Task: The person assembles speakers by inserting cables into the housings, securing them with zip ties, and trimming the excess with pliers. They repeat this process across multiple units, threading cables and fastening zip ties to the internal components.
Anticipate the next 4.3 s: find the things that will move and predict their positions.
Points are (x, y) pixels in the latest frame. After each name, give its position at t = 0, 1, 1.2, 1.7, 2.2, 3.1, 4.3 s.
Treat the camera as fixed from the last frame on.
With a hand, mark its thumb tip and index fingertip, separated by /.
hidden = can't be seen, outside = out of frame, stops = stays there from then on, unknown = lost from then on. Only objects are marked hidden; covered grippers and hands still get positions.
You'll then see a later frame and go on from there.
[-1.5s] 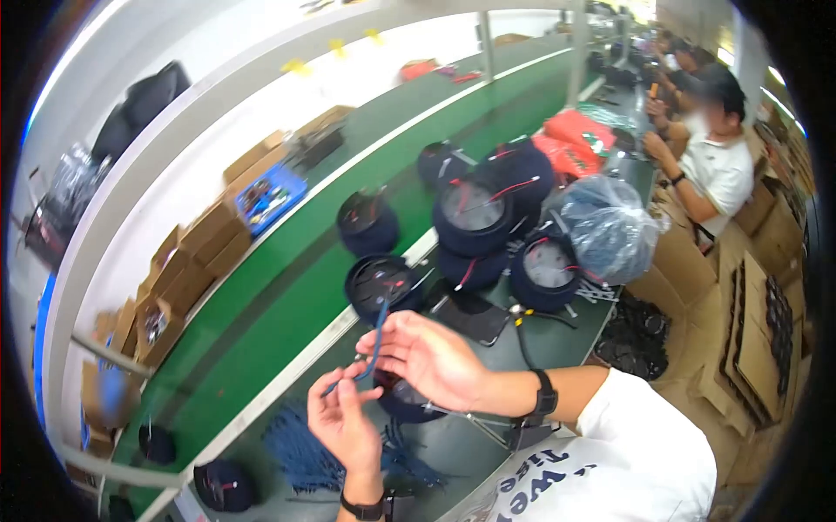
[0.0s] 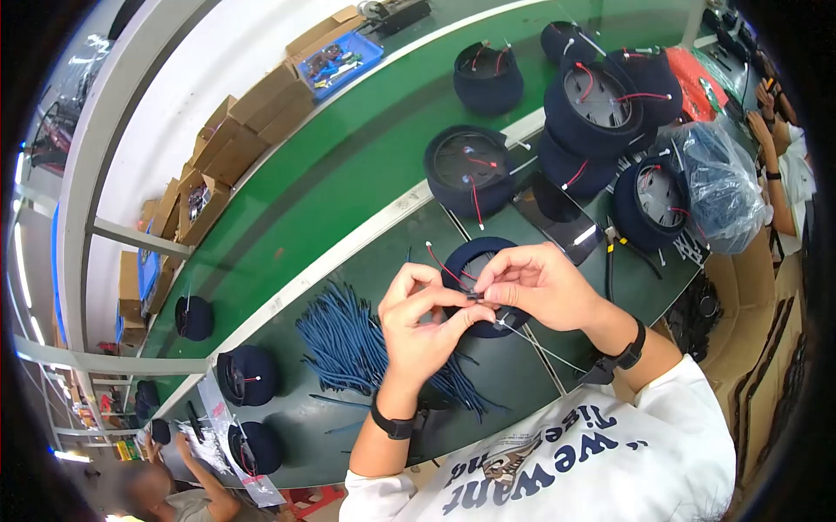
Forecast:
navy fabric-covered speaker housing: (485, 284) (499, 291) (487, 288) (478, 289) (416, 275) (363, 162) (363, 162)
navy fabric-covered speaker housing: (487, 78) (487, 78) (487, 78) (487, 78) (487, 78) (436, 52) (488, 285)
short blue cord: (473, 296) (517, 320) (525, 324) (528, 322) (466, 306) (362, 140) (362, 140)
left hand: (486, 312)/(462, 294) (505, 337)/(498, 285) (494, 323)/(491, 297) (489, 320)/(490, 299) (454, 321)/(391, 270) (300, 248)/(275, 229) (468, 347)/(475, 330)
right hand: (488, 293)/(477, 289) (524, 332)/(523, 318) (519, 324)/(522, 316) (525, 319)/(519, 305) (562, 240)/(558, 229) (424, 76)/(436, 50) (510, 342)/(505, 339)

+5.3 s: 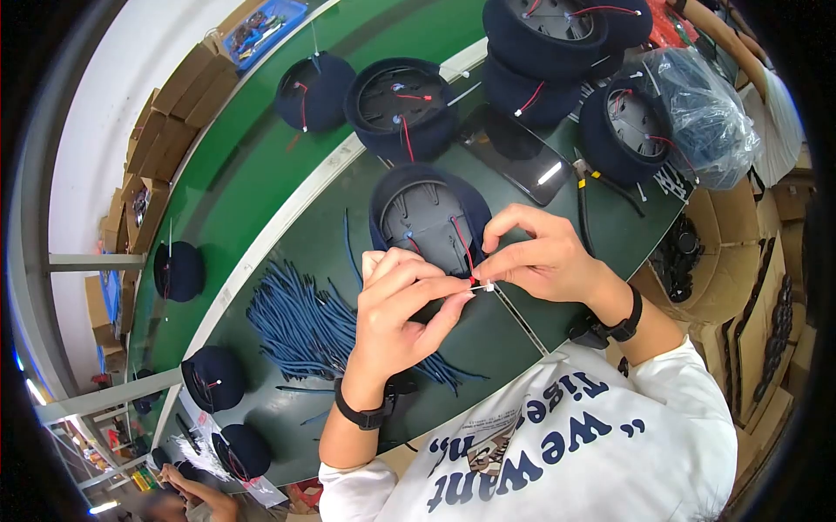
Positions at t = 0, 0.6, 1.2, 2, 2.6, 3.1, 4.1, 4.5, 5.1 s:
navy fabric-covered speaker housing: (428, 228) (430, 226) (430, 225) (428, 226) (436, 239) (447, 244) (446, 250) (439, 244) (437, 249)
left hand: (459, 299)/(462, 291) (457, 300)/(461, 290) (463, 295)/(459, 280) (461, 296)/(470, 285) (460, 322)/(434, 279) (456, 303)/(401, 195) (457, 304)/(421, 218) (470, 310)/(477, 293) (419, 298)/(408, 280)
right hand: (484, 285)/(477, 276) (485, 277)/(476, 274) (494, 289)/(483, 279) (483, 292)/(487, 282) (541, 280)/(538, 258) (491, 303)/(452, 176) (476, 303)/(457, 218) (503, 310)/(515, 306) (498, 260)/(493, 243)

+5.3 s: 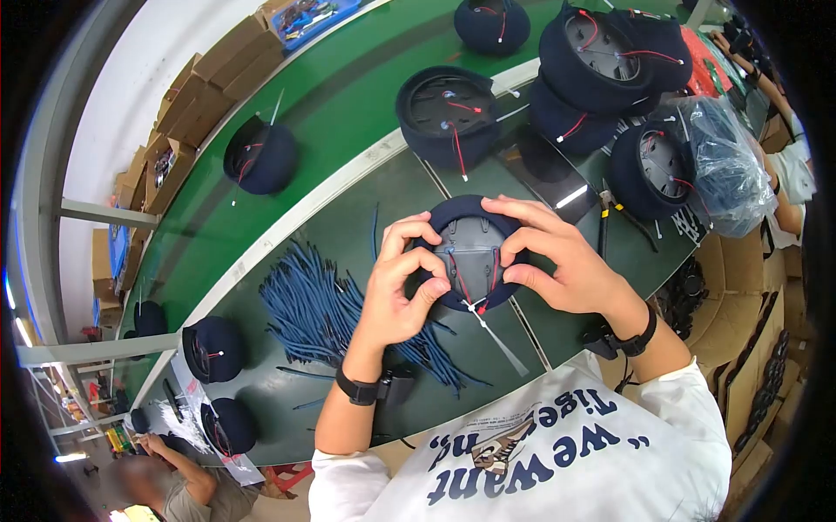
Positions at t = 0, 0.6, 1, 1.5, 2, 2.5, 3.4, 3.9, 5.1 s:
navy fabric-covered speaker housing: (466, 253) (467, 259) (465, 250) (461, 252) (461, 252) (461, 252) (471, 262) (488, 262) (453, 241)
short blue cord: (375, 232) (375, 232) (375, 232) (375, 232) (394, 234) (457, 276) (544, 241) (507, 301) (505, 265)
left hand: (455, 287)/(440, 281) (435, 257)/(435, 230) (482, 310)/(491, 298) (376, 242)/(358, 237) (387, 266)/(377, 262) (427, 279)/(442, 259) (452, 333)/(437, 243) (470, 327)/(483, 276) (466, 299)/(470, 275)
right hand: (508, 277)/(513, 261) (500, 260)/(477, 201) (506, 246)/(515, 219) (514, 311)/(524, 291) (443, 276)/(431, 237) (523, 193)/(469, 171) (509, 249)/(499, 241) (514, 322)/(514, 310) (504, 307)/(502, 287)

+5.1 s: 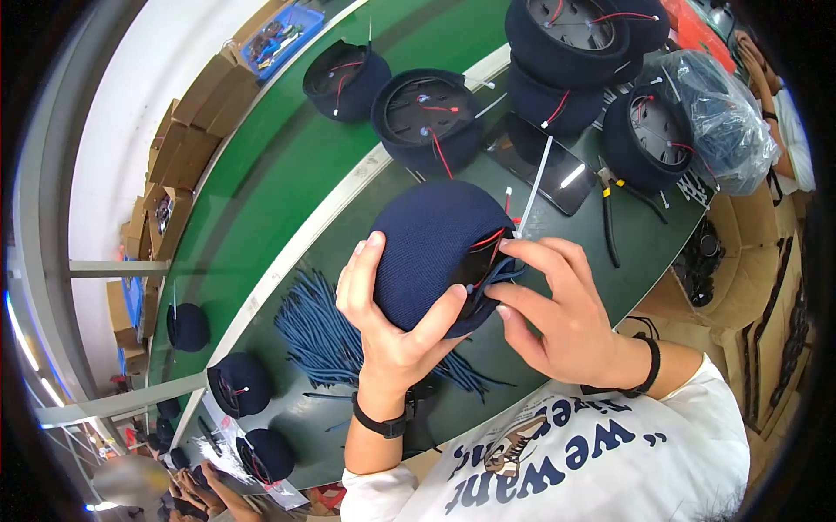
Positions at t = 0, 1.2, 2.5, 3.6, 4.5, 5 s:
navy fabric-covered speaker housing: (441, 258) (354, 65) stops
navy fabric-covered speaker housing: (346, 82) (377, 44) (446, 257) (440, 258) (442, 267) (448, 263)
short blue cord: (503, 271) (357, 40) stops
left hand: (471, 308)/(467, 288) (363, 92)/(354, 64) (501, 308)/(502, 298) (478, 314)/(475, 306) (449, 333)/(385, 309) (482, 314)/(439, 258)
right hand: (510, 312)/(503, 294) (504, 251)/(496, 225) (527, 264)/(511, 252) (514, 283)/(499, 276) (550, 232)/(519, 203) (470, 265)/(452, 249)

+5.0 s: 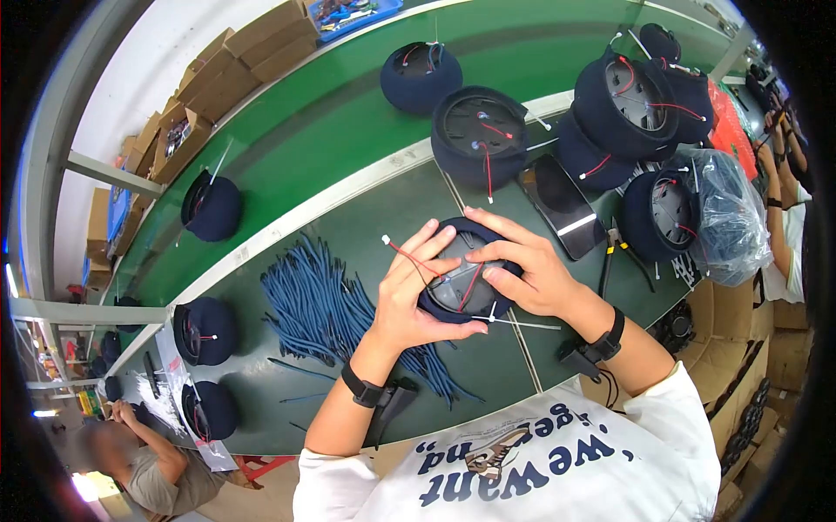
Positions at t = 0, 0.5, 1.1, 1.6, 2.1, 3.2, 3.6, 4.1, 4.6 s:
left hand: (480, 324)/(459, 262) (484, 325)/(466, 261) (485, 326)/(495, 313) (457, 337)/(406, 246) (469, 333)/(444, 234) (476, 336)/(484, 319) (454, 319)/(447, 304) (373, 300)/(355, 303) (352, 290)/(347, 277)
right hand: (486, 276)/(473, 257) (492, 267)/(469, 252) (516, 329)/(522, 316) (523, 307)/(510, 229) (488, 335)/(477, 217) (496, 363)/(501, 323) (519, 335)/(529, 312) (618, 296)/(579, 280) (463, 352)/(470, 351)

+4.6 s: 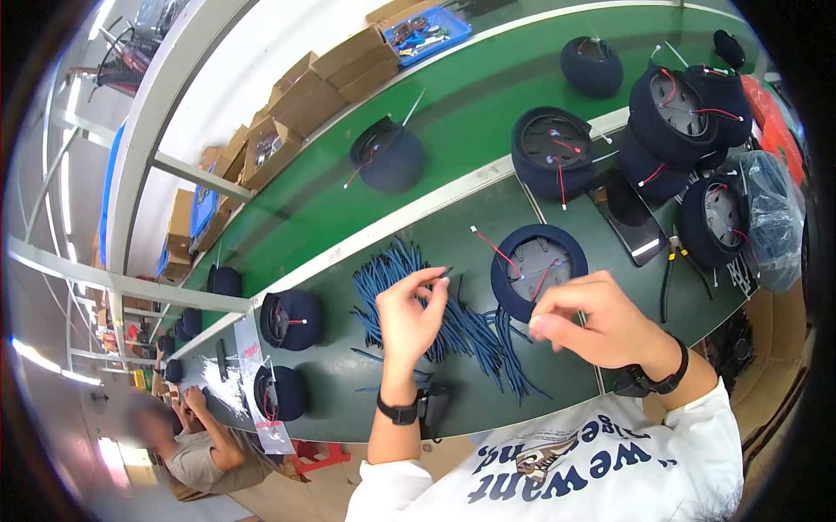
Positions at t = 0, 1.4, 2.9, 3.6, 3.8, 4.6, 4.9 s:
navy fabric-covered speaker housing: (538, 273) (538, 273) (558, 264) (551, 260) stops
short blue cord: (441, 277) (549, 282) (566, 308) (558, 308) (562, 310) (593, 322) (589, 303)
left hand: (441, 283)/(437, 272) (551, 284)/(549, 282) (560, 316)/(556, 248) (556, 311)/(550, 252) (558, 310)/(552, 258) (553, 317)/(548, 249) (553, 304)/(550, 255)
right hand: (537, 327)/(543, 332) (562, 283)/(552, 261) (575, 318)/(578, 300) (569, 309)/(569, 301) (574, 306)/(571, 302) (569, 308)/(572, 300) (576, 300)/(575, 289)

